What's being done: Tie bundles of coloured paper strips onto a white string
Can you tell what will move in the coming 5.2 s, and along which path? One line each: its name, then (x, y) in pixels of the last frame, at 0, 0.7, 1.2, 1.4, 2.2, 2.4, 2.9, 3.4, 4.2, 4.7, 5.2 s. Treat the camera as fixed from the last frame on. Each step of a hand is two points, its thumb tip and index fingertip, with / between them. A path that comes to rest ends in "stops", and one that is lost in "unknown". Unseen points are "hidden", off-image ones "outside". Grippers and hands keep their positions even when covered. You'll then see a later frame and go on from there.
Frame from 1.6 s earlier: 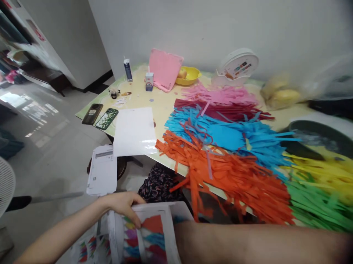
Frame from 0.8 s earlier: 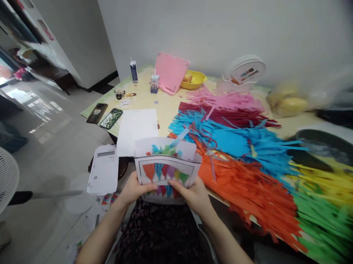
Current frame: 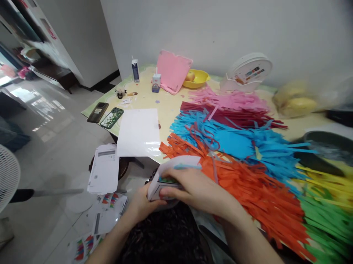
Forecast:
plastic packet with tassel garland picture: (168, 176) (159, 182) (158, 177) (158, 181) (168, 200) (166, 201) (168, 203) (168, 208) (169, 215) (170, 216) (166, 208)
thin translucent backing strip: hidden (237, 191) (237, 191) (237, 191) (237, 191) (237, 191) (237, 191) (237, 191) hidden hidden (240, 183)
left hand: (166, 202)/(165, 189) (154, 186)/(151, 176) (153, 184)/(151, 173) (155, 187)/(152, 177) (150, 171)/(147, 165) (148, 172)/(146, 170) (149, 172)/(146, 161) (149, 177)/(152, 176) (158, 179)/(161, 179) (154, 185)/(164, 181) (153, 178)/(161, 173)
right hand: (160, 189)/(161, 182) (166, 189)/(167, 172) (164, 186)/(164, 172) (177, 177)/(180, 162) (188, 174)/(191, 173) (188, 175)/(189, 177) (190, 179)/(188, 169) (190, 183)/(184, 182) (188, 184)/(180, 183) (191, 188)/(184, 189) (229, 191)/(224, 186)

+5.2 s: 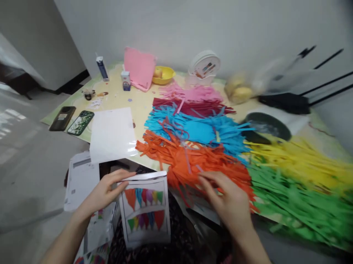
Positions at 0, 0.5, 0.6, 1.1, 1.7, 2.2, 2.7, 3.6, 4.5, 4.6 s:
plastic packet with tassel garland picture: (145, 209) (147, 207) (146, 207) (142, 215) (144, 217) (145, 217) (136, 218) (107, 188) (105, 183) (105, 185)
left hand: (129, 181)/(137, 174) (131, 178)/(138, 172) (130, 179)/(137, 172) (127, 187)/(136, 180) (127, 189)/(138, 181) (129, 190)/(139, 182) (133, 189)/(138, 182) (120, 160)/(122, 160) stops
right hand: (197, 177)/(193, 174) (214, 174)/(213, 177) (219, 187)/(219, 188) (154, 177)/(148, 176) (155, 182)/(151, 182) (157, 189)/(152, 182) (146, 185)/(139, 184) (128, 133)/(126, 130) (125, 129)/(120, 130) (125, 128)/(120, 129)

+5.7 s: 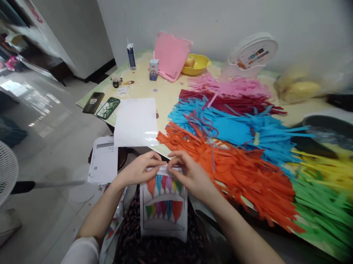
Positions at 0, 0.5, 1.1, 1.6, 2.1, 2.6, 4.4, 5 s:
plastic packet with tassel garland picture: (163, 201) (165, 203) (164, 205) (165, 208) (166, 211) (162, 202) hidden hidden
left hand: (159, 169)/(170, 167) (160, 169)/(160, 169) (158, 172)/(166, 173) (161, 176)/(169, 175) (166, 180)/(170, 174) (156, 177)/(152, 156) unknown
right hand: (171, 169)/(168, 158) (170, 167)/(168, 157) (173, 169)/(172, 162) (179, 174)/(177, 176) (181, 178)/(178, 179) (182, 174)/(177, 171) (160, 201)/(155, 191) (238, 178)/(227, 169)

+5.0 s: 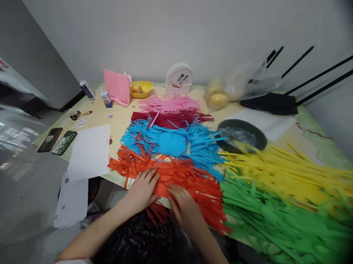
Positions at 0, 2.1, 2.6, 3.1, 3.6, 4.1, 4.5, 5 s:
black smartphone: (50, 139) (83, 160) (124, 176) (131, 176) (133, 179) stops
left hand: (160, 194)/(161, 175) (74, 161)/(92, 154) (122, 171)/(134, 172) (127, 171)/(140, 172) stops

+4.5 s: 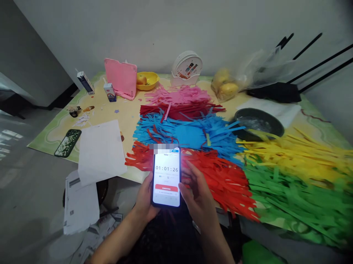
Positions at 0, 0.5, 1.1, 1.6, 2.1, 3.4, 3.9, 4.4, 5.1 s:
black smartphone: (167, 176) (166, 177) (139, 175) (95, 168) (49, 140) (47, 143) stops
single orange fringed paper sheet: hidden hidden hidden hidden hidden (190, 168) (155, 146) (157, 160) (124, 142)
pile of orange fringed paper: (201, 167) (201, 167) (201, 167) (201, 167) (201, 167) (201, 167) (196, 170) (204, 174) (195, 178)
left hand: (154, 170)/(169, 170) (154, 171)/(169, 170) (129, 172)/(142, 168) (83, 170)/(95, 164) (53, 143)/(49, 144) (178, 170)/(180, 169) (144, 148)/(141, 148) (146, 163)/(143, 164) (110, 149)/(108, 149)
right hand: (180, 183)/(184, 163) (179, 184)/(184, 163) (177, 184)/(181, 166) (177, 185)/(179, 169) unknown

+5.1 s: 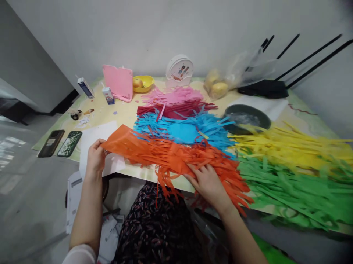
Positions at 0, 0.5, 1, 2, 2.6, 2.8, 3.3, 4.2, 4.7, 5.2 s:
single orange fringed paper sheet: (121, 139) (121, 142) (84, 141) (169, 149) (174, 150) (177, 153) (179, 160) (173, 161) (175, 157) (175, 160)
left hand: (109, 146)/(106, 146) (111, 148)/(109, 150) (68, 141)/(74, 146) (147, 152)/(157, 145) (151, 144)/(159, 140) (148, 150)/(163, 145) (165, 157)/(160, 159) (164, 159)/(153, 159) (163, 154)/(158, 157) (161, 156)/(161, 156)
right hand: (185, 174)/(186, 163) (186, 174)/(187, 164) (186, 175)/(186, 164) (189, 151)/(175, 143) (191, 149)/(182, 142) (196, 151)/(186, 147) (199, 167)/(180, 151) (180, 160)/(199, 164) (189, 156)/(197, 163) (188, 160)/(190, 161)

